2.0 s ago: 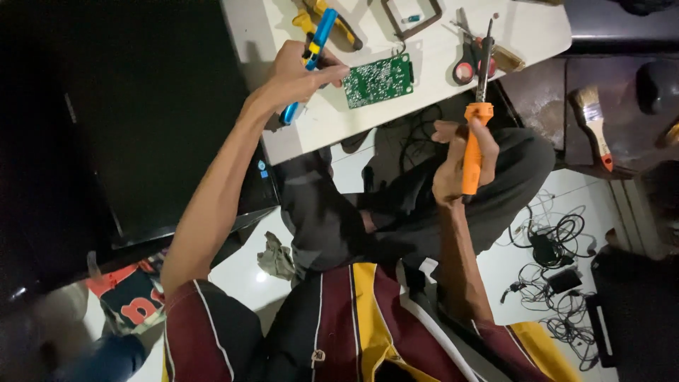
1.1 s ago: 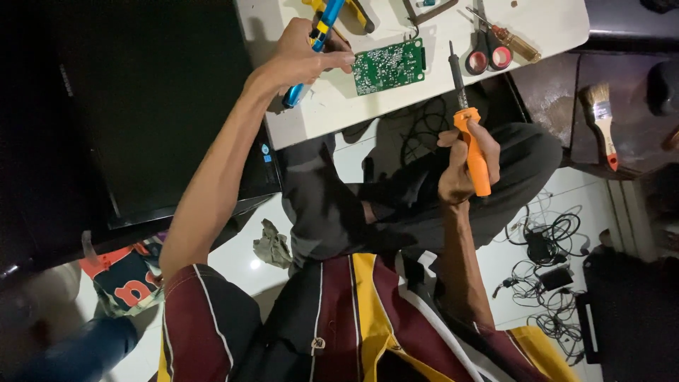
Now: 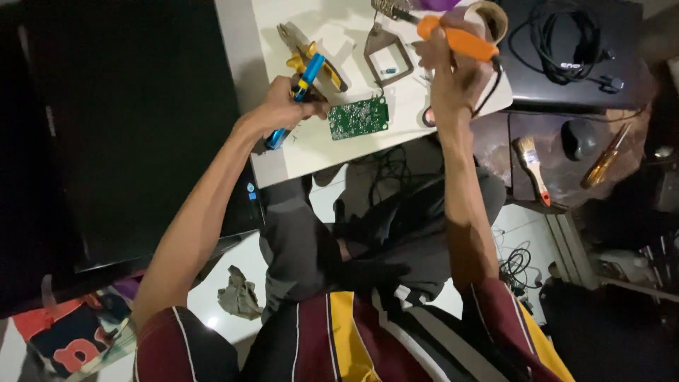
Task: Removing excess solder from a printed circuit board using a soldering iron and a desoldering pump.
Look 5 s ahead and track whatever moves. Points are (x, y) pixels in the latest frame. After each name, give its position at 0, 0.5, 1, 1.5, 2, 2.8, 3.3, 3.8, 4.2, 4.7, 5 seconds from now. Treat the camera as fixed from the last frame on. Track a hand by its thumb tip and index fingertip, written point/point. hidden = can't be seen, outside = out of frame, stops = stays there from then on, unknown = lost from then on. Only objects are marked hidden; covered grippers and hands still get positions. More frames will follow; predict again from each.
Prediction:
orange soldering iron: (437, 30) (432, 33) (436, 47) hidden hidden hidden hidden hidden hidden hidden hidden
blue desoldering pump: (299, 94) (300, 88) (300, 88) (303, 91) (283, 99) (312, 114) (314, 112) (310, 104) (308, 100) (301, 98) (301, 103)
green circuit board: (359, 118) (361, 114) (361, 116) (364, 121) (357, 141) (374, 151) (371, 149) (370, 136) (364, 134) (358, 124) (358, 112)
left hand: (321, 112)/(324, 108) (330, 105)/(324, 104) (334, 105)/(317, 106) (335, 113)/(330, 106) (314, 73)/(319, 81) (333, 147)/(337, 134) (342, 144)/(334, 132) (341, 132)/(335, 119) (339, 124)/(338, 108) (332, 116)/(325, 102) (323, 118)/(322, 111)
right hand: (437, 35)/(440, 28) (414, 33)/(425, 20) (375, 104)/(386, 70) (373, 126)/(381, 110) (370, 151)/(368, 153) (383, 160)/(386, 173) (382, 157)/(387, 170) (375, 152)/(391, 136) (371, 153)/(380, 130) (375, 137)/(379, 116) (376, 109)/(377, 91)

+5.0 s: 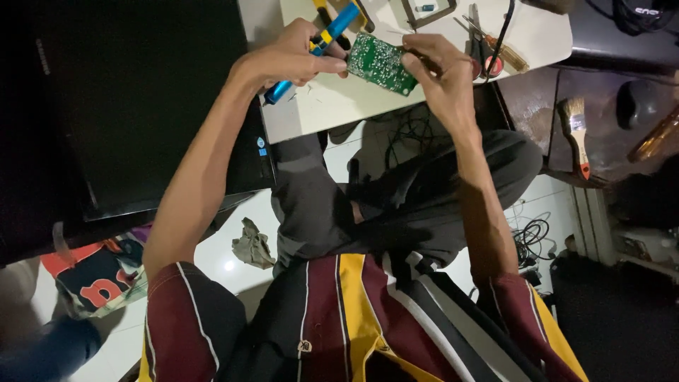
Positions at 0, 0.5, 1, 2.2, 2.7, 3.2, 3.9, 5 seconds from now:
orange soldering iron: hidden hidden hidden outside (482, 70) (484, 81) (485, 86) (476, 102)
blue desoldering pump: (317, 49) (318, 54) (296, 30) (307, 4) (299, 16) (328, 2) (319, 6) (283, 13)
small coil of solder wire: (288, 70) (288, 70) (288, 70) (288, 70) (288, 70) (288, 70) (288, 70) (306, 60)
left hand: (341, 69)/(341, 60) (342, 74)/(336, 75) outside/(310, 7) outside outside (320, 14)/outside (314, 18)/outside (317, 66)/(317, 60)
right hand: (404, 60)/(407, 38) (399, 53)/(400, 32) (391, 84)/(414, 27) (506, 11)/(491, 42) (492, 80)/(493, 64) (492, 90)/(496, 75) (494, 95)/(496, 78) (494, 109)/(485, 95)

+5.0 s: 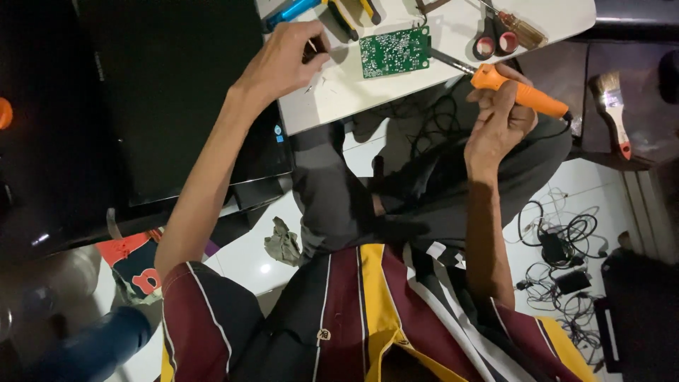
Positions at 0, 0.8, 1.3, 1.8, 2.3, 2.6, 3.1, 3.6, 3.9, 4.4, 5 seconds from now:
orange soldering iron: (492, 79) (456, 96) (461, 97) (429, 97) (421, 97) stops
small coil of solder wire: (313, 50) (321, 51) (316, 51) (317, 58) (318, 60) (319, 60) (320, 63) stops
left hand: (325, 56)/(324, 50) (346, 59)/(347, 54) (337, 58)/(338, 54) (337, 65)/(339, 64) (338, 65)/(338, 63) (339, 67)/(339, 65) (339, 68)/(338, 68) stops
right hand: (511, 84)/(501, 69) (466, 101)/(468, 90) (472, 102)/(468, 94) (434, 102)/(438, 91) (422, 104)/(430, 91) stops

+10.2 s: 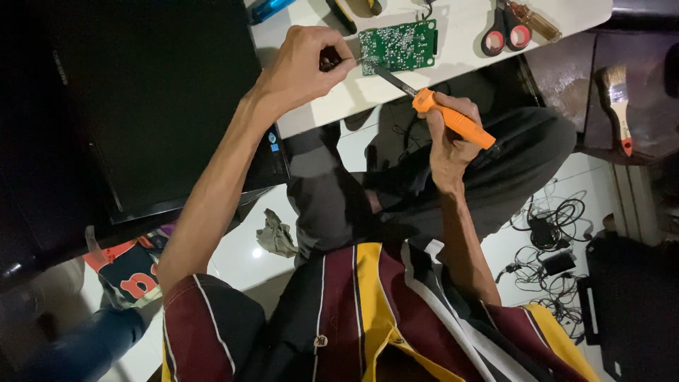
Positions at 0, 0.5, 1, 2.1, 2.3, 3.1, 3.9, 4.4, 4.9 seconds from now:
left hand: (350, 65)/(347, 65) (350, 67)/(347, 68) (351, 66)/(348, 67) (345, 57)/(351, 51) (348, 61)/(352, 57) stops

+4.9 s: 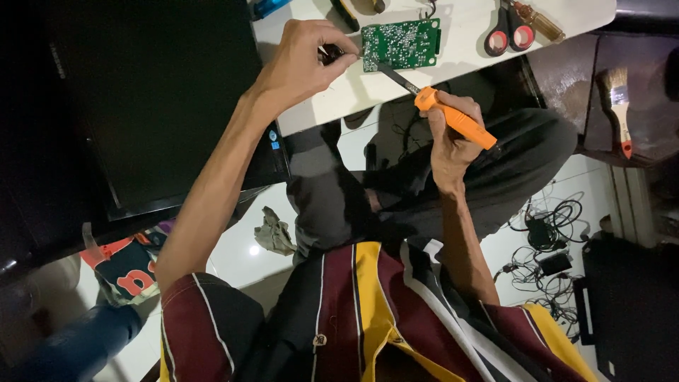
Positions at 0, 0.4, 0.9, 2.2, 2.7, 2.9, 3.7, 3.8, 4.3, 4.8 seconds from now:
blue desoldering pump: (272, 5) (272, 5) (272, 5) (272, 5) (272, 5) (272, 5) (272, 5) (272, 5) (272, 5) outside
small coil of solder wire: (329, 52) (329, 52) (331, 52) (331, 51) (331, 52) (331, 52) (319, 54) (319, 53) (327, 72) (327, 72)
left hand: (350, 57)/(354, 54) (349, 57)/(352, 54) (351, 56)/(356, 52) (350, 55)/(354, 52) (349, 55)/(354, 53) (351, 53)/(355, 50) (330, 57)/(333, 55) (331, 57)/(334, 52) (329, 35)/(331, 33) outside

